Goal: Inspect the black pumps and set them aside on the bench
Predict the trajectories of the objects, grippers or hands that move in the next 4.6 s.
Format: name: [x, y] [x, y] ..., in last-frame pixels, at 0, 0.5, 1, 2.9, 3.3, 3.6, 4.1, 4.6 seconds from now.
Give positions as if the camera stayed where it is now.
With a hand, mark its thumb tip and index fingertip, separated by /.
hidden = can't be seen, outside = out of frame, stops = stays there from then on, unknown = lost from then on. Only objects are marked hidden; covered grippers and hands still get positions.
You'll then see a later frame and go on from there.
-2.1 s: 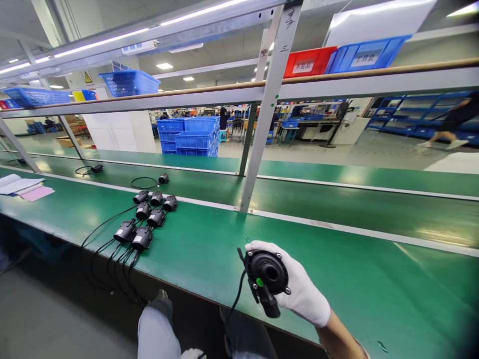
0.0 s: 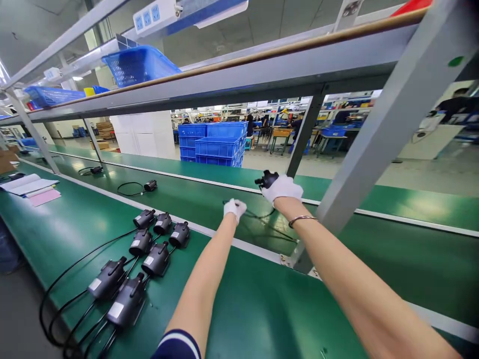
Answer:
black pump with cable: [269, 182] [253, 219] hidden hidden hidden hidden hidden hidden
black pump with cable: [128, 301] [128, 301] [118, 319] hidden hidden hidden hidden hidden
left hand: [242, 185]/[244, 189] [233, 239]/[230, 238] outside unknown

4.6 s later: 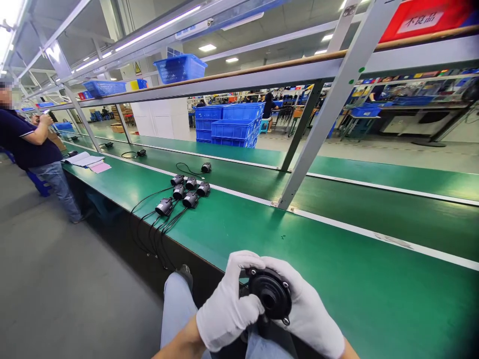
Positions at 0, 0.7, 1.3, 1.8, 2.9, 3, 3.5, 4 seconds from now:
black pump with cable: [268, 293] [269, 298] [284, 286] [278, 282] [280, 274] stops
left hand: [267, 304]/[261, 269] [234, 298]/[246, 297] [220, 330]/[220, 332] [219, 321]/[218, 325] [218, 318]/[217, 323] stops
right hand: [258, 295]/[258, 264] [260, 314]/[250, 270] [283, 313]/[264, 259] [271, 296]/[260, 254] [275, 287]/[262, 247] [274, 286]/[262, 248] stops

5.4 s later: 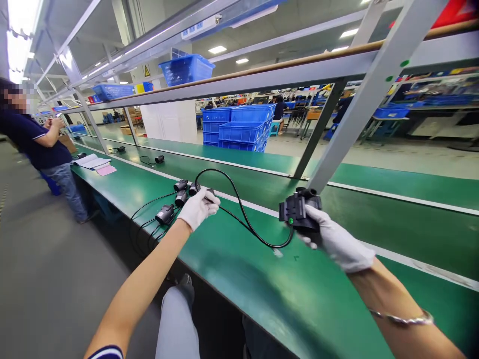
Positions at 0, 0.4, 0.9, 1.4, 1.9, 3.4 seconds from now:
black pump with cable: [301, 211] [273, 159] [254, 182] [223, 186] stops
black pump with cable: [193, 207] [193, 207] [193, 207] [190, 212] [207, 252] [267, 332]
right hand: [300, 203]/[292, 220] [267, 170]/[281, 171] [251, 182]/[259, 180] [186, 215]/[189, 204] [206, 271]/[203, 229] [253, 340]/[255, 277]

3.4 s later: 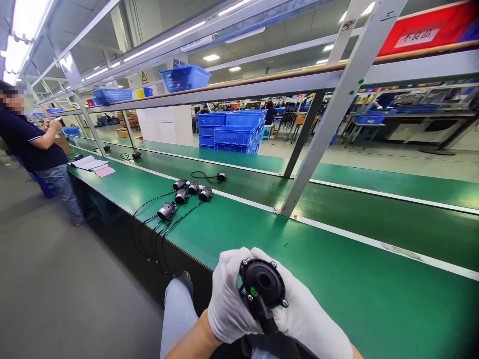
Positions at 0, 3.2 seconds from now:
black pump with cable: [262, 286] [282, 268]
left hand: [279, 313]/[244, 254] [220, 330]/[221, 337]
right hand: [252, 299]/[252, 252] [269, 266]/[264, 238]

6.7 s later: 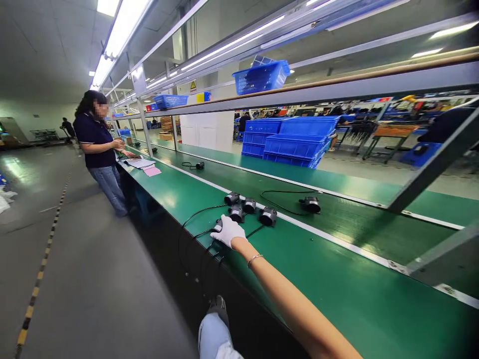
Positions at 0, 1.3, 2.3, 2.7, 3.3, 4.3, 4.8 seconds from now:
black pump with cable: [220, 226] hidden outside outside hidden outside outside
left hand: [234, 336]/[233, 328] [389, 356]/outside outside outside outside outside unknown
right hand: [215, 228]/[220, 219] outside outside outside outside outside outside

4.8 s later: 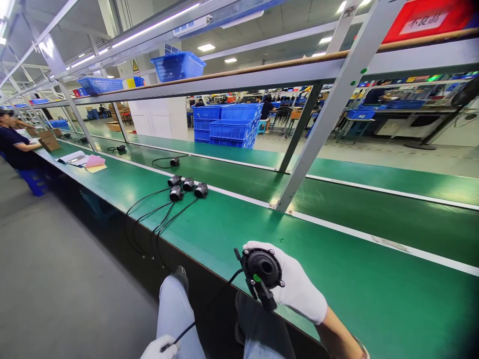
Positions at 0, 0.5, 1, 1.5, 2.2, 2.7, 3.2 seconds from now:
black pump with cable: [260, 270] [265, 268] [270, 265] [280, 239] [269, 160] [259, 181] [245, 179]
right hand: [253, 278]/[247, 251] [257, 275]/[251, 248] [260, 270]/[255, 244] [274, 233]/[270, 239] [260, 168]/[273, 169] [256, 178]/[261, 178] [194, 196]/[196, 187]

